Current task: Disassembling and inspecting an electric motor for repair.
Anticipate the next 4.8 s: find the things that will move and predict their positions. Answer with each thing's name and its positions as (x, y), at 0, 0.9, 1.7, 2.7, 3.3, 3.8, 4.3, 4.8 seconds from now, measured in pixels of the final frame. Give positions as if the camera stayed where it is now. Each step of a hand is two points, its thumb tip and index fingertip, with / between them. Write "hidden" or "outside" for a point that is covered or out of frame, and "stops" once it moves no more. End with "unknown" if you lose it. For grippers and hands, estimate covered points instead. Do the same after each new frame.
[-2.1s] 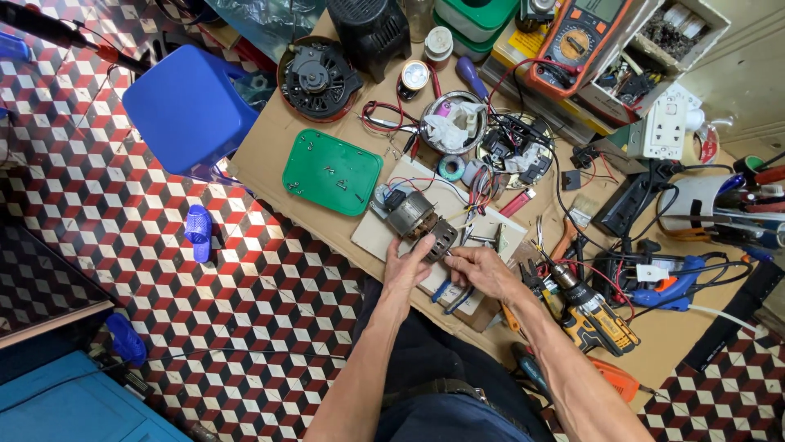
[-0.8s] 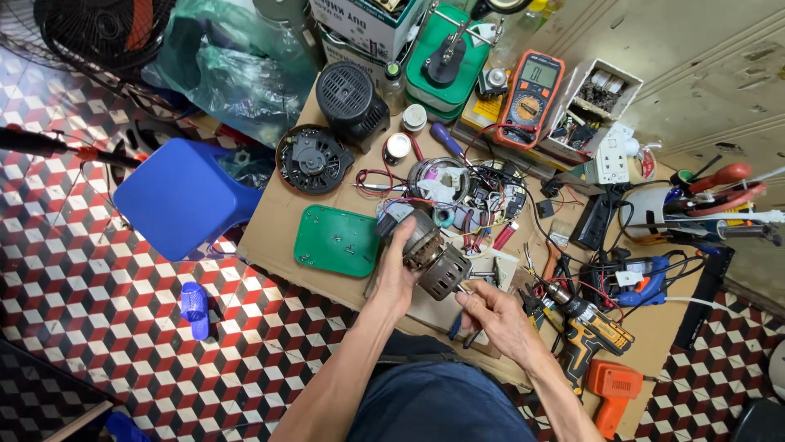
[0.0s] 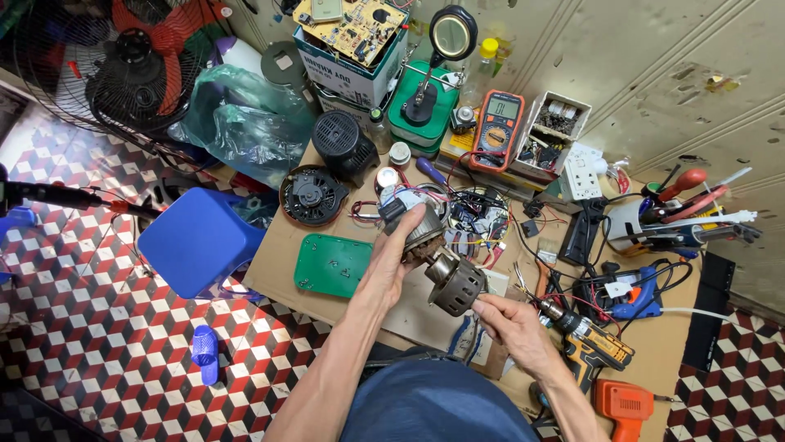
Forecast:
motor stator with copper windings: (418, 231) (424, 244) (424, 253) (416, 269) (420, 281) (411, 283) stops
slotted metal motor housing with rotor and shaft: (456, 286) (483, 288) (490, 296) (482, 307) (494, 303) (481, 298) stops
left hand: (417, 213)/(425, 215) (418, 218)/(432, 233) (421, 238)/(430, 248) (418, 265)/(420, 250) (405, 255)/(435, 276) (394, 261)/(426, 273) stops
right hand: (479, 305)/(467, 309) (512, 296)/(509, 315) (517, 306)/(514, 322) (498, 327)/(506, 353) (499, 333)/(510, 362) (495, 325)/(498, 352) (488, 326)/(488, 348) (488, 327)/(486, 349)

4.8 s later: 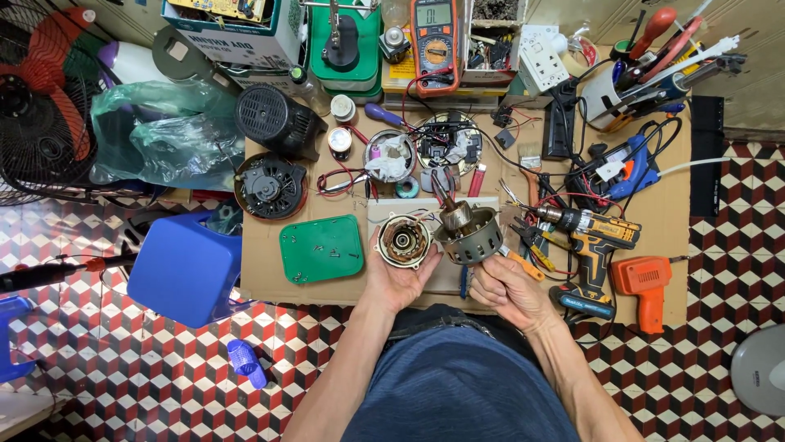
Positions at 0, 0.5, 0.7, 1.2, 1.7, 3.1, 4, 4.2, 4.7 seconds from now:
motor stator with copper windings: (404, 241) (405, 240) (405, 240) (405, 240) (404, 240) (400, 238) (397, 224) stops
slotted metal motor housing with rotor and shaft: (469, 233) (469, 233) (470, 233) (470, 232) (471, 232) (473, 240) (460, 260) (459, 262) (453, 268)
left hand: (381, 225)/(415, 225) (382, 225)/(416, 223) (382, 225)/(417, 224) (383, 225)/(416, 222) (382, 226)/(417, 225) (377, 215)/(412, 231) (397, 217)/(389, 223) (400, 216)/(392, 222) (397, 229)/(386, 227)
right hand: (489, 256)/(494, 277) (489, 256)/(497, 279) (490, 256)/(499, 280) (489, 256)/(495, 277) (491, 255)/(496, 276) (482, 268)/(472, 280) (456, 281)/(446, 286) (455, 283)/(449, 293) (456, 288)/(450, 293)

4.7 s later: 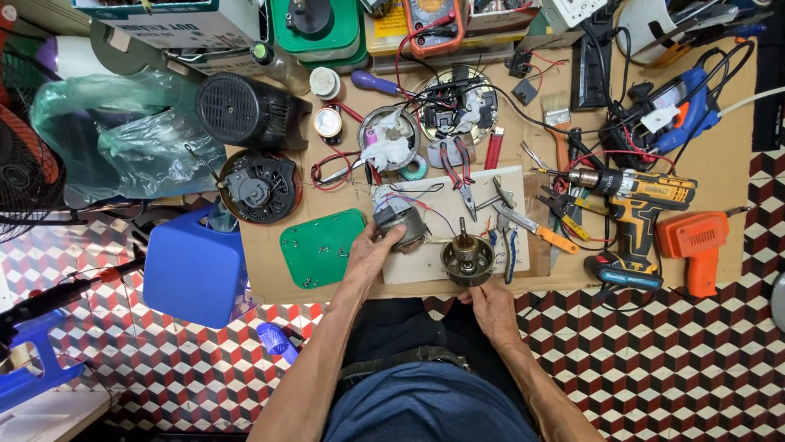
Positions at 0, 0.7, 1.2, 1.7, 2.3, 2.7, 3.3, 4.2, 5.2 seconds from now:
left hand: (402, 229)/(390, 221) (491, 289)/(469, 247) (492, 272)/(461, 243) (479, 284)/(449, 246) (468, 292)/(450, 250) (464, 295)/(451, 253) (464, 293)/(452, 253) (463, 291)/(453, 254) (467, 298)/(450, 255)
right hand: (472, 281)/(466, 285) (476, 286)/(474, 289) (514, 265)/(509, 252) (509, 223)/(503, 218) (502, 229)/(501, 235) (502, 247)/(498, 246) (505, 252)/(498, 249) (508, 256)/(505, 251) (508, 259)/(497, 243)

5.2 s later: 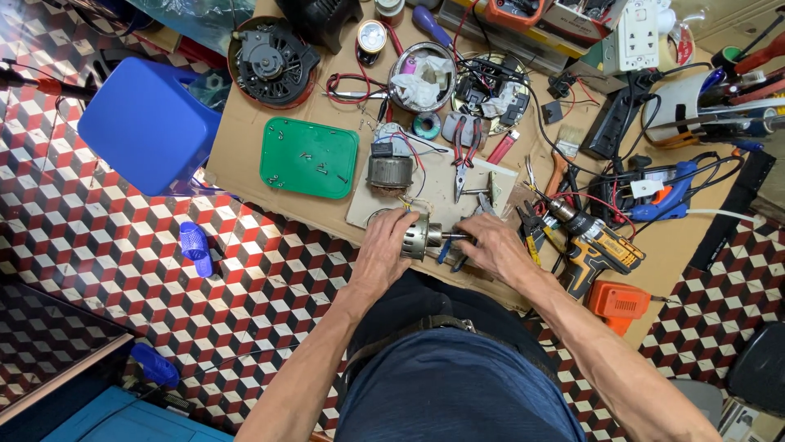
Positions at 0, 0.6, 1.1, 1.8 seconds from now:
right hand: (462, 245)/(460, 226) (435, 251)/(436, 220) (435, 253)/(437, 224) (439, 222)/(437, 224)

